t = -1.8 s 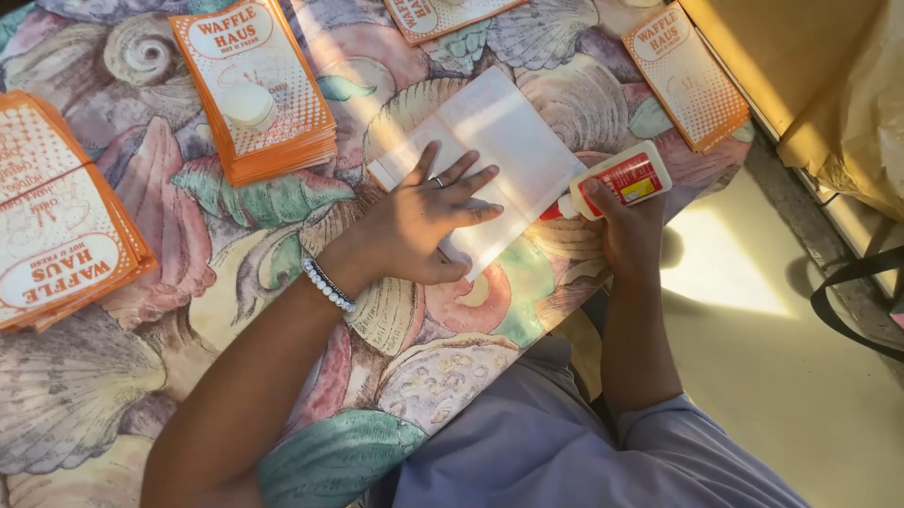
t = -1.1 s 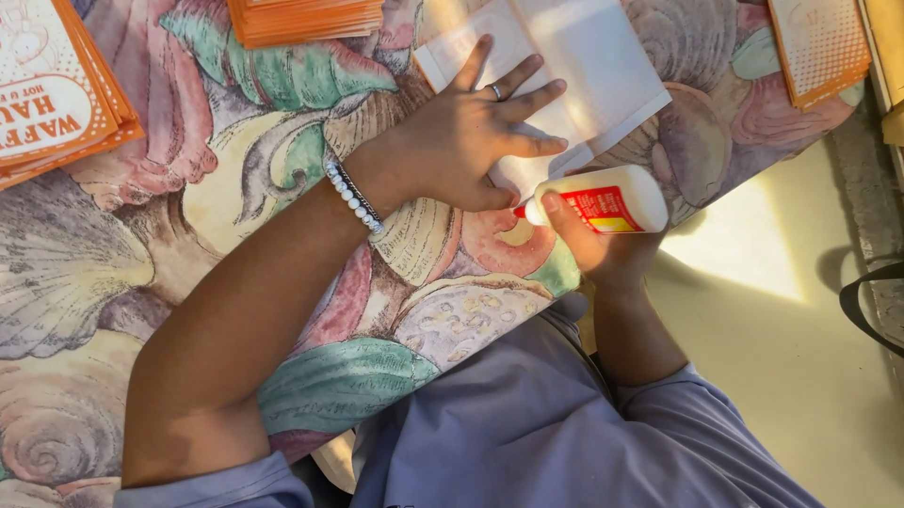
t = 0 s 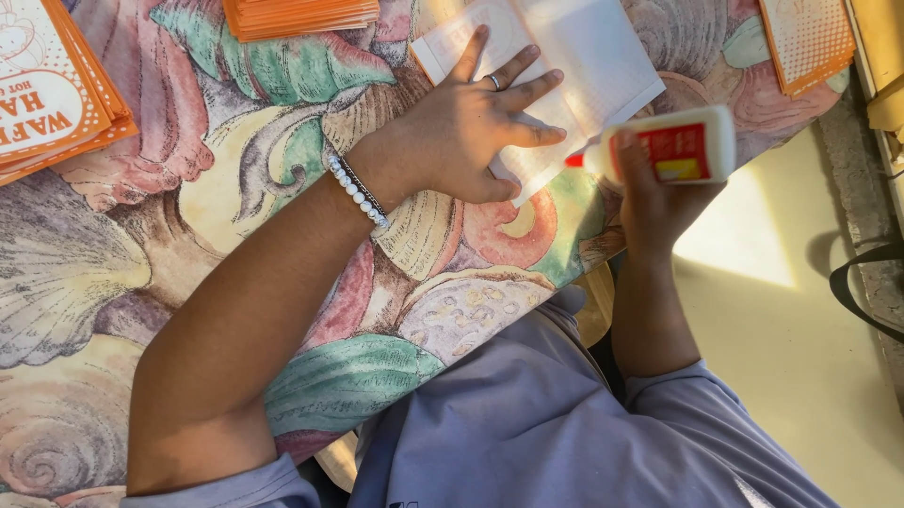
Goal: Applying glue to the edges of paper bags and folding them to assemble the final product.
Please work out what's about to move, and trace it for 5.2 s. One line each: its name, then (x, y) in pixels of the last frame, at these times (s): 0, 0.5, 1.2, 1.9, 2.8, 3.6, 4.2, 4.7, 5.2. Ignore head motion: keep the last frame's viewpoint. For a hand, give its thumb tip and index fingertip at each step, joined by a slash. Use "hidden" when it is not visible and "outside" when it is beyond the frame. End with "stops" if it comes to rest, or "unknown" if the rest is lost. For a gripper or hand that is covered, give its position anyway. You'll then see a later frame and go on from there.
white glue bottle with red cap: (661, 150) (691, 132) (782, 147) (689, 187) (603, 227) (622, 214) (712, 148) (715, 139) (729, 137)
orange and white paper bag: (540, 78) (541, 78) (498, 96) (531, 98) (518, 99) stops
left hand: (503, 193)/(557, 136) (504, 194)/(558, 135) (551, 182)/(569, 112) (533, 192)/(564, 146) (516, 209)/(540, 155) stops
right hand: (625, 131)/(648, 142) (656, 109)/(699, 121) (760, 130)/(806, 133) (631, 179)/(659, 173) (566, 194)/(653, 154) (587, 184)/(658, 145) (693, 119)/(749, 138) (692, 114)/(746, 127) (712, 109)/(756, 125)

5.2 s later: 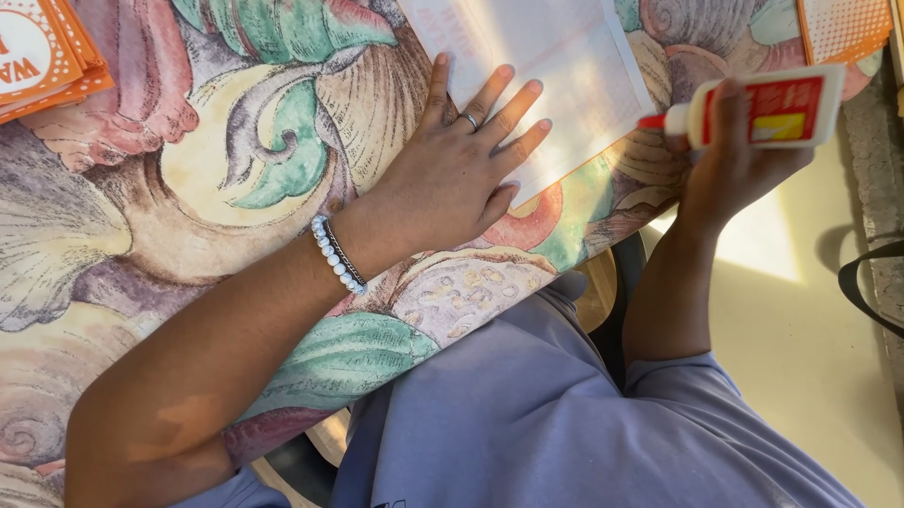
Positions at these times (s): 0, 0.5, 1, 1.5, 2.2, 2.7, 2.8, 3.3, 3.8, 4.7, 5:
white glue bottle with red cap: (756, 111) (736, 114) (792, 52) (786, 43) stops
orange and white paper bag: (530, 68) (530, 69) (535, 66) (532, 71) (568, 162) (572, 125) (600, 96) (564, 170) (560, 188) (536, 150) (556, 88)
left hand: (518, 191)/(547, 126) (521, 190)/(550, 125) (521, 187)/(550, 129) (482, 174)/(550, 151) outside/(477, 82) (525, 98)/(555, 94) (527, 75)/(488, 135) (571, 106)/(588, 71) (553, 107)/(564, 89) (514, 94)/(491, 120) (465, 40)/(396, 97)
right hand: (735, 85)/(780, 104) (710, 88)/(761, 106) (759, 31)/(817, 51) (557, 25)/outside (619, 110)/(612, 109) (688, 131)/outside (846, 130)/outside (623, 84)/outside (635, 84)/outside (560, 143)/outside (642, 60)/outside

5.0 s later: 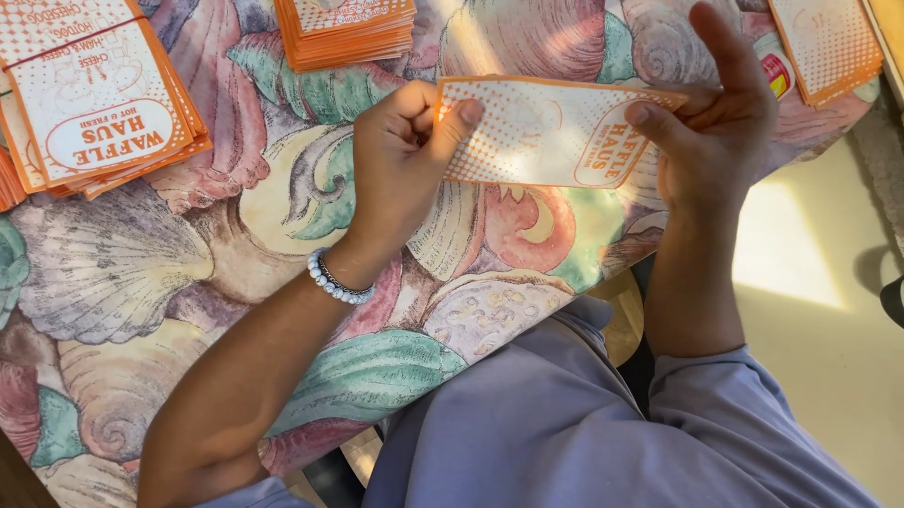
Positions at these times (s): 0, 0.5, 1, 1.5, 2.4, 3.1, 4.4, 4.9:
orange and white paper bag: (554, 134) (550, 142) (549, 147) (534, 172) (528, 168) (565, 189) (821, 44) (822, 37)
left hand: (475, 103)/(422, 148) (467, 96)/(468, 99) (467, 98)/(449, 129) (505, 240)/(495, 171) (489, 222)/(478, 166) (549, 304)/(537, 218) (530, 294)/(546, 251) (548, 320)/(559, 257)
right hand: (630, 107)/(707, 20) (637, 99)/(735, 18) (637, 96)/(729, 19) (566, 102)/(573, 66) (600, 118)/(574, 90) (609, 230)/(659, 179) (837, 49)/outside (846, 46)/outside

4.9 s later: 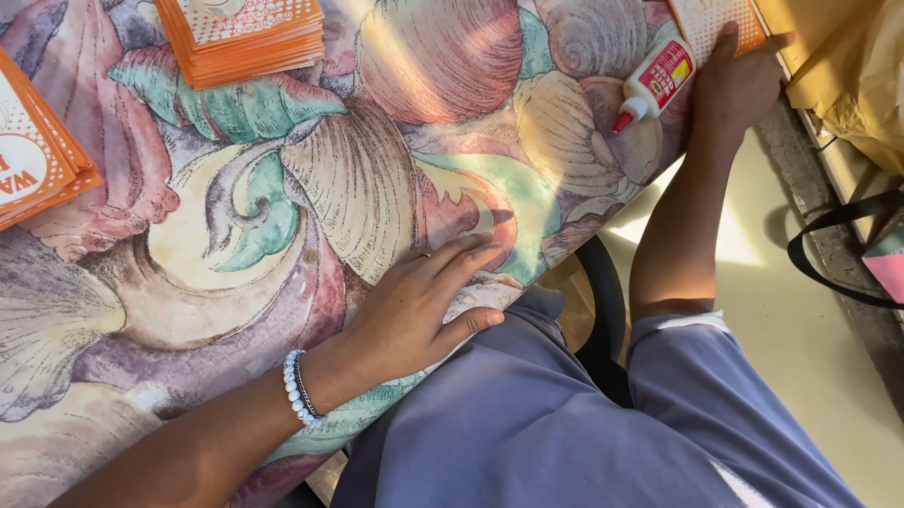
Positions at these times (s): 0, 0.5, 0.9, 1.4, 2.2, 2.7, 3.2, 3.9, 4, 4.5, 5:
small stack of orange and white paper bags: (723, 24) outside (546, 11) (474, 56) (468, 56) (484, 60) (478, 55) (476, 53) (470, 53) (478, 52) (479, 52)
left hand: (501, 315)/(504, 249) (503, 314)/(510, 251) (436, 94)/outside (415, 94)/(375, 16) (429, 89)/(406, 55) (429, 83)/(406, 65) (426, 78)/(412, 65) (426, 77)/(411, 59) (428, 78)/(404, 61) (427, 82)/(439, 30) (447, 104)/(452, 54)
right hand: (738, 24)/(796, 35) (702, 5)/outside (582, 41)/outside (525, 70)/outside (580, 22)/outside (538, 87)/outside (576, 19)/(587, 13) unknown

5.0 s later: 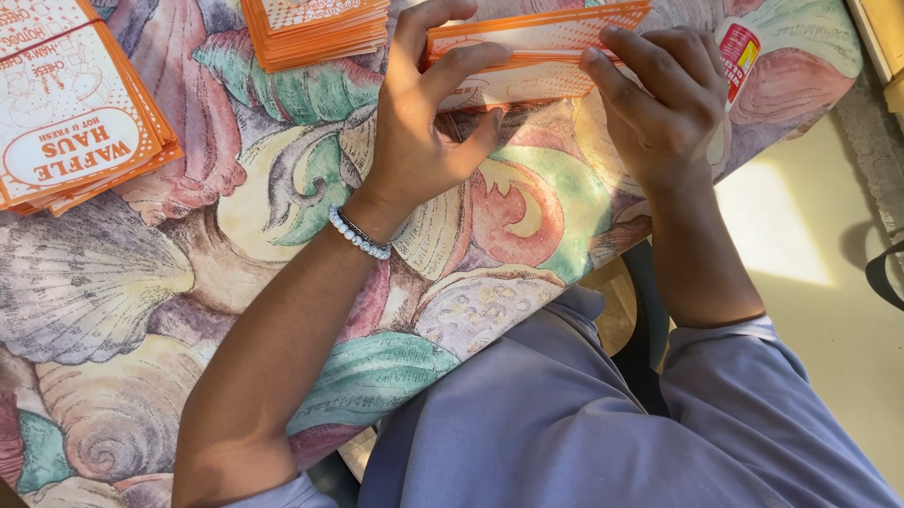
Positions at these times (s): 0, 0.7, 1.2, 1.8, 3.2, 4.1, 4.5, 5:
small stack of orange and white paper bags: (534, 59) (535, 62) (531, 72) (538, 89) (532, 52) (538, 55) (560, 10) hidden
left hand: (496, 103)/(505, 54) (502, 107)/(499, 42) (484, 52)/(485, 44) (488, 59)/(478, 68) (463, 47)/(453, 19) (479, 58)/(470, 27) (489, 1)/outside outside
right hand: (605, 61)/(590, 57) (587, 57)/(584, 58) (565, 107)/(571, 111) (563, 126)/(565, 139) unknown

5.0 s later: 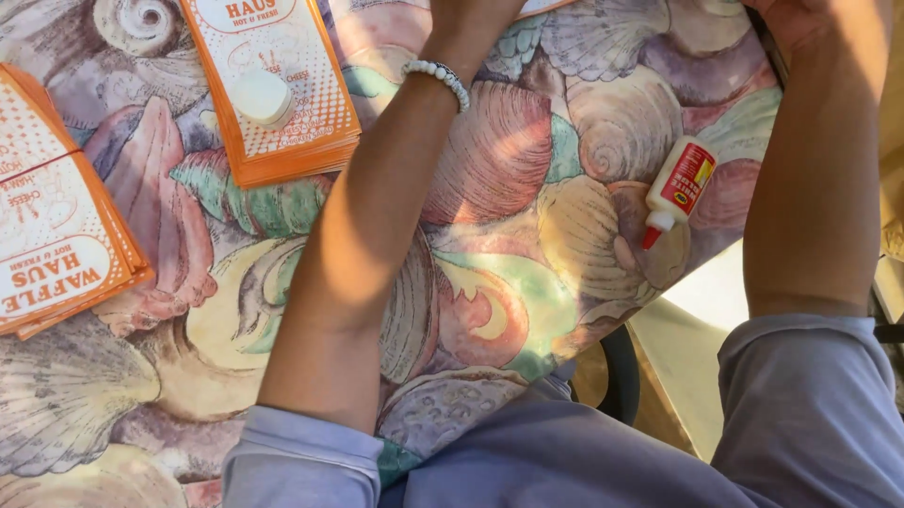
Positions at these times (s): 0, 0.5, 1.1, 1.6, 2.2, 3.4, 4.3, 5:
small round white container: (263, 97) (263, 97) (263, 97) (263, 97) (263, 97) hidden (224, 130) (236, 155)
orange and white paper bag: (271, 63) (271, 63) (271, 63) (271, 63) (271, 63) hidden (264, 92) (408, 135)
left hand: (491, 13)/(461, 5) (400, 91)/(386, 80) (431, 46)/(428, 26) (238, 137)/(245, 118) (246, 150)/(256, 127) unknown
right hand: (663, 12)/(679, 15) (626, 75)/(636, 72) (534, 51)/(548, 26) (332, 139)/(325, 124) (289, 133)/(303, 133) unknown

